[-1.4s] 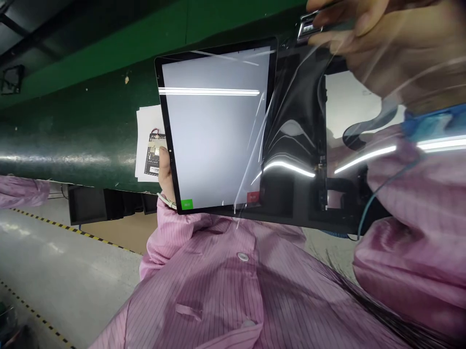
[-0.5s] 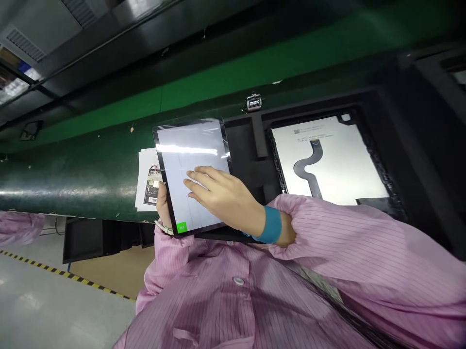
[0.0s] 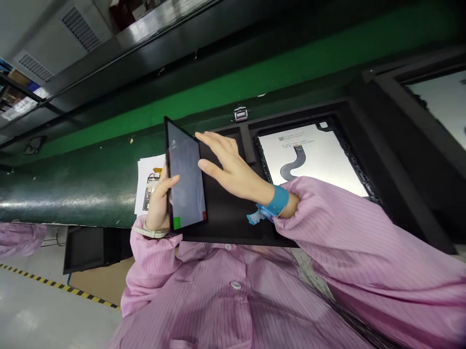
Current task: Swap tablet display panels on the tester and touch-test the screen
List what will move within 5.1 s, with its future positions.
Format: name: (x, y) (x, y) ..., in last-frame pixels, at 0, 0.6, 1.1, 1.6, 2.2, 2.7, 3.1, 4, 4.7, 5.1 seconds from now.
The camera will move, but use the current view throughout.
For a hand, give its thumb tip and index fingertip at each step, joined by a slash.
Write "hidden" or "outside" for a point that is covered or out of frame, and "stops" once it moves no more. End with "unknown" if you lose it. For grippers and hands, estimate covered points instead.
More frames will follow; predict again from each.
tablet display panel: (186, 176) (201, 175) (201, 175) (216, 182) (212, 174) (212, 174) (212, 174) (212, 183) (217, 116) (222, 51)
yellow flex cable: (157, 171) (157, 171) (157, 171) (157, 171) (166, 178) (172, 182) (174, 184) (158, 181) stops
left hand: (179, 174)/(182, 163) (162, 210)/(164, 201) (166, 213)/(171, 200) (155, 191)/(148, 174) (176, 186)/(176, 190) (178, 187)/(179, 192) (168, 182)/(171, 186) (185, 189)/(180, 179) unknown
right hand: (198, 166)/(193, 138) (209, 165)/(186, 146) (205, 165)/(188, 146) (239, 177)/(229, 146) (181, 186)/(180, 188) (182, 187)/(183, 190) (183, 180)/(183, 186) (217, 125)/(216, 126) unknown

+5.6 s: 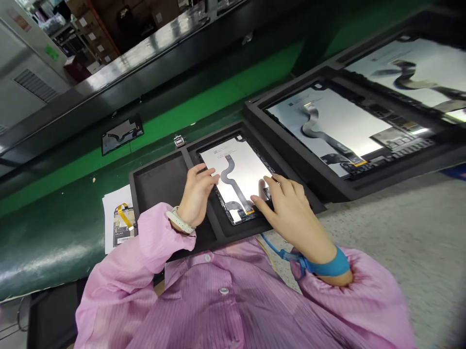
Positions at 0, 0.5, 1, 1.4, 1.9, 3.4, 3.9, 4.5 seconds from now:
tablet display panel: (239, 177) (239, 179) (236, 182) (173, 213) (176, 209) (170, 212) stops
yellow flex cable: (124, 214) (124, 214) (124, 214) (124, 214) (130, 219) (131, 199) (143, 210) (148, 214)
left hand: (218, 178)/(206, 166) (222, 182)/(201, 167) (231, 193)/(219, 175) (154, 225)/(151, 209) (128, 216)/(135, 210) (134, 199)/(139, 205) (147, 206)/(149, 214) (155, 209)/(151, 216)
right hand: (254, 197)/(261, 180) (261, 193)/(265, 178) (264, 191)/(275, 175) (195, 222)/(197, 207) (194, 220)/(195, 208) (154, 215)/(160, 184) (146, 217)/(158, 218) (155, 211)/(161, 217)

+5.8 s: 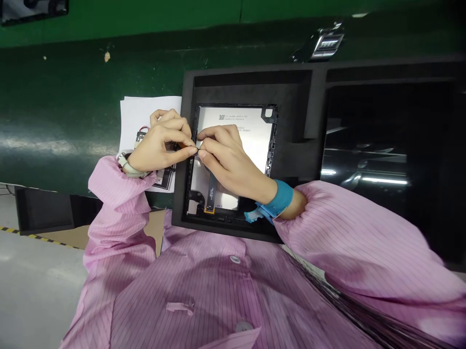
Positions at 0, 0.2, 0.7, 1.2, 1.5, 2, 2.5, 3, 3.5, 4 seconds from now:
tablet display panel: (232, 163) (232, 163) (232, 163) (232, 163) (232, 163) (232, 163) (232, 163) (232, 163) (226, 161) (185, 161)
yellow flex cable: (195, 149) (185, 148) (168, 139) stops
left hand: (204, 150)/(187, 154) (201, 153)/(185, 154) (162, 184)/(167, 170) (161, 185)/(168, 172) (158, 194)/(160, 178) (182, 199)/(191, 183) (184, 198)/(189, 175) (186, 198)/(188, 176) (185, 197)/(190, 177) (177, 171)/(182, 129)
right hand: (200, 151)/(201, 162) (194, 154)/(196, 162) (260, 199)/(266, 166) (258, 208)/(269, 177) (238, 202)/(253, 171) (266, 203)/(271, 153) (291, 170)/(278, 133) (292, 144)/(286, 141) (278, 138)/(275, 144) unknown

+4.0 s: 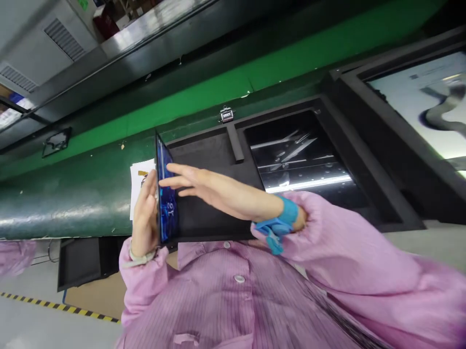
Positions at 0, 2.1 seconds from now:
right hand: (177, 168)/(159, 169) (187, 208)/(185, 184)

